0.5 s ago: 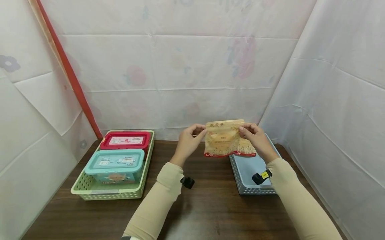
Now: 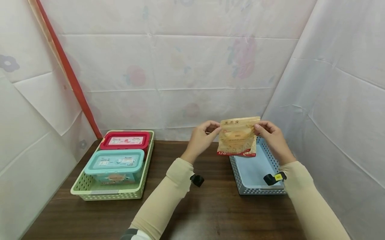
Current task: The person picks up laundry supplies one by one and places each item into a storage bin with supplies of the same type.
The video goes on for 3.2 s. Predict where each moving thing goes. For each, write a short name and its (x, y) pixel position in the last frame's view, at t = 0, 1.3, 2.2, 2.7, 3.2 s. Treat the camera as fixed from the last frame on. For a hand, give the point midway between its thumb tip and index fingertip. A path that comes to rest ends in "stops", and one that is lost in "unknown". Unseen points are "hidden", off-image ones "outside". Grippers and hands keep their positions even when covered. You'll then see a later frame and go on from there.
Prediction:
yellow pouch with red trim: (238, 137) (257, 145) (252, 149) (252, 151) hidden
left hand: (217, 128) (240, 137) (234, 143) (234, 143) unknown
right hand: (250, 125) (272, 137) (263, 143) (265, 143) unknown

